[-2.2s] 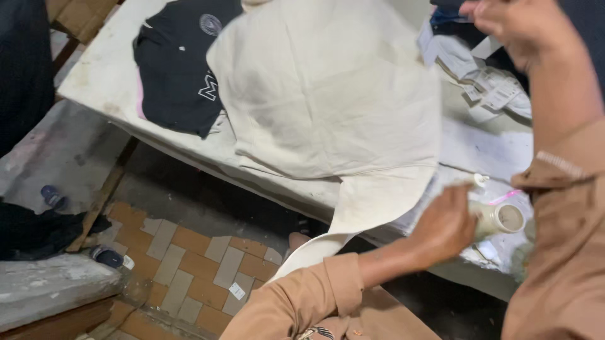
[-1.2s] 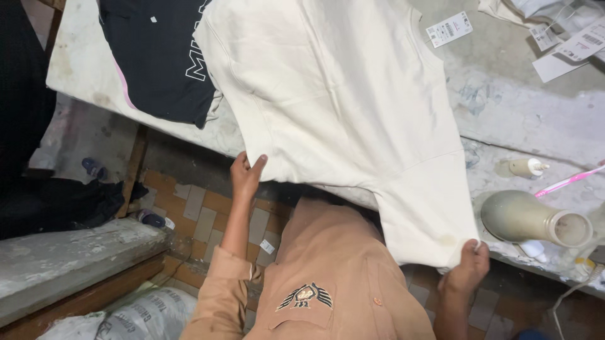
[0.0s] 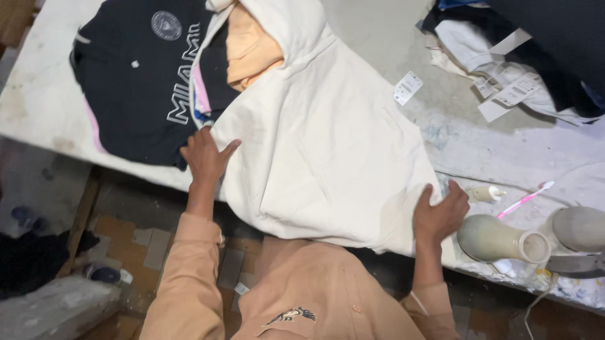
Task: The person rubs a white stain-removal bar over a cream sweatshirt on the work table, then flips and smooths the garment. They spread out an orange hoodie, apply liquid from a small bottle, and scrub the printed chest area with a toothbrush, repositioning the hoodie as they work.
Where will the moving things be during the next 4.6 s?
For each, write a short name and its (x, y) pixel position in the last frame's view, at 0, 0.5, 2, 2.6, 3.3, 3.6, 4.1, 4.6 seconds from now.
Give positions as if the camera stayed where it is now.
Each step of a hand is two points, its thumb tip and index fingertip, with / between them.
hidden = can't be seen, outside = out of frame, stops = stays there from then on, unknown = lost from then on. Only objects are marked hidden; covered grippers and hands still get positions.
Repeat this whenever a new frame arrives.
cream sweatshirt: (326, 151) (315, 145) (322, 154) (298, 146) (301, 134) (314, 142) (309, 145) (313, 143)
left hand: (237, 140)/(206, 127) (225, 131)/(214, 121) (383, 230)/(397, 203) (316, 95)/(345, 108) (377, 164)/(382, 135) (349, 119)/(346, 88) (346, 106)/(349, 74) outside
right hand: (428, 191)/(448, 187) (430, 206)/(435, 208) outside (327, 167)/(359, 140) (390, 212)/(429, 207) (382, 205)/(421, 197) (380, 211)/(417, 198) (378, 213)/(412, 198)

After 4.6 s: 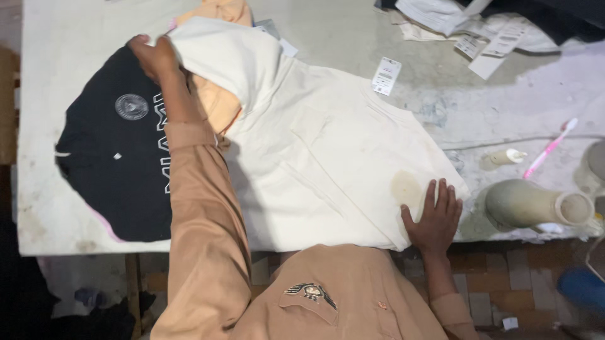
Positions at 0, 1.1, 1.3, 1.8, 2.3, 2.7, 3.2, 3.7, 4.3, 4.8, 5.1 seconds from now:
cream sweatshirt: (317, 156) (329, 166) (326, 166) (322, 166) (320, 188) (330, 185) (364, 151) (361, 148) (357, 182) (381, 266) (360, 192)
left hand: (163, 22)/(148, 24) (279, 142)/(285, 124) (269, 143)/(270, 121) (219, 227)/(204, 237) (243, 232)/(251, 237) (226, 176)/(213, 170) (311, 78)/(295, 76) (276, 113)/(260, 105) (272, 194)/(254, 194) (229, 226)/(222, 202) (267, 174)/(244, 163)
right hand: (404, 206)/(434, 181) (416, 192)/(418, 202) (417, 208)/(422, 220) (371, 252)/(369, 244) (340, 301)/(342, 316) (371, 273)/(357, 293) (452, 221)/(439, 207) (422, 235)/(415, 236) (444, 244)/(435, 250) (543, 257)/(517, 244) (486, 197)/(475, 184)

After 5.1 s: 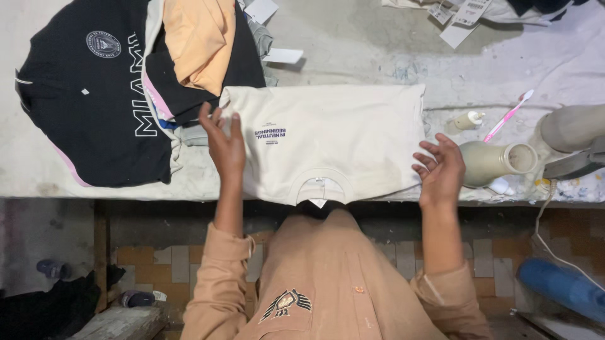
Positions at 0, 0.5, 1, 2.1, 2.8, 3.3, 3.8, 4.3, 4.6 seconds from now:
cream sweatshirt: (326, 142) (325, 137) (318, 142) (322, 140) (328, 140) (432, 4) outside (393, 42) (400, 38)
left hand: (236, 117)/(214, 106) (333, 200)/(334, 181) (233, 163)/(207, 150) (264, 135)/(242, 113) (258, 146)/(251, 138) outside unknown
right hand: (442, 150)/(434, 140) (347, 203)/(354, 174) (390, 184)/(408, 167) (365, 101)/(386, 77) (399, 130)/(404, 125) outside outside (474, 41)/(517, 40) (518, 14)/(521, 38)

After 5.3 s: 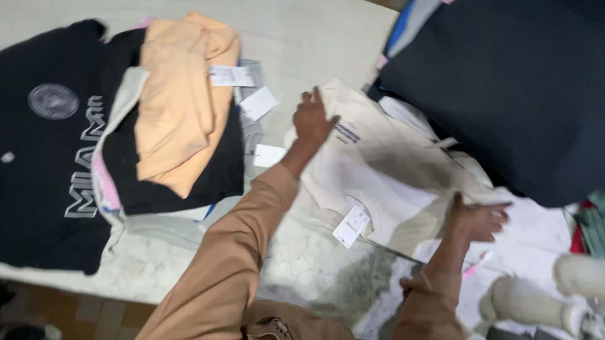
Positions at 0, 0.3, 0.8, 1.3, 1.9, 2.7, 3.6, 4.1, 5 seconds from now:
cream sweatshirt: (388, 175) (379, 165) (388, 168) stops
orange printed hoodie: (184, 99) (184, 99) (176, 112) (303, 303) (311, 285) (317, 301) (312, 238) (290, 267) (276, 288)
clothes stack with black MIAMI shorts: (175, 189) (175, 189) (175, 189) (175, 189) (171, 150) (144, 137) (146, 148) stops
left hand: (341, 121)/(321, 92) (341, 181)/(338, 152) (142, 119)/(140, 116) outside (128, 177)/(111, 217) (205, 226)/(160, 204) (281, 276)/(258, 247) (155, 301)/(154, 288) (192, 284)/(166, 268)
right hand: (454, 186)/(504, 198) (411, 183)/(441, 174) (406, 183)/(433, 175) (341, 291)/(324, 263) (327, 287)/(326, 251) (348, 307)/(375, 273) (370, 275)/(400, 261) (396, 295)/(392, 293) (379, 242)/(372, 243)

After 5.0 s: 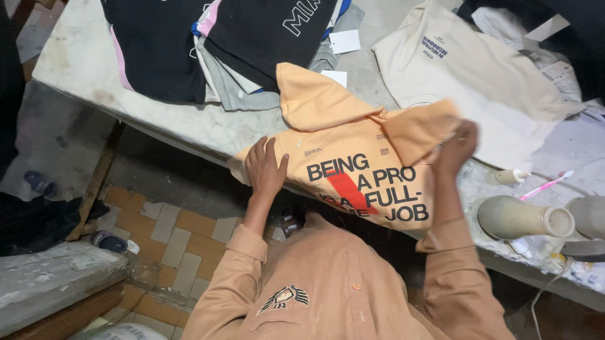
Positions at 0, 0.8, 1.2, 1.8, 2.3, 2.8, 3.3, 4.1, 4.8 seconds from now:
orange printed hoodie: (359, 165) (366, 157) (360, 156) (384, 162) (419, 165) (407, 163) (404, 161) (382, 172) (381, 174)
left hand: (288, 154)/(272, 134) (301, 119)/(287, 96) (284, 122)/(276, 142) (309, 113)/(318, 130) (336, 158)/(355, 143) (332, 159)/(341, 137) (328, 146)/(331, 130) (287, 186)/(287, 160) (274, 174)/(273, 168)
right hand: (466, 116)/(458, 121) (431, 170)/(441, 165) (420, 156)/(434, 158) (447, 176)/(462, 172) (362, 165)/(371, 146) (359, 153)/(361, 150) (348, 155)/(347, 150) (486, 241)/(489, 236) (450, 239)/(464, 233)

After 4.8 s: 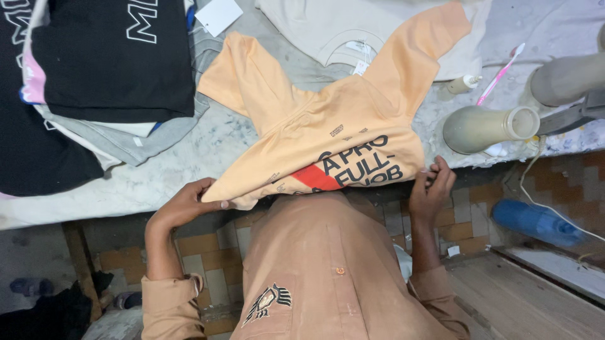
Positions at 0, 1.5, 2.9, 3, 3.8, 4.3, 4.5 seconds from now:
orange printed hoodie: (331, 142) (318, 126) (320, 136) (328, 139) (319, 132) (294, 114) (303, 110)
left hand: (224, 200)/(220, 191) (218, 202)/(207, 206) (289, 147)/(285, 142) (312, 104)/(305, 92) (242, 56)/(193, 40) outside outside
right hand: (424, 171)/(435, 158) (397, 188)/(412, 181) (382, 165)/(387, 147) (405, 126)/(416, 113) (472, 1)/outside (265, 11)/outside outside

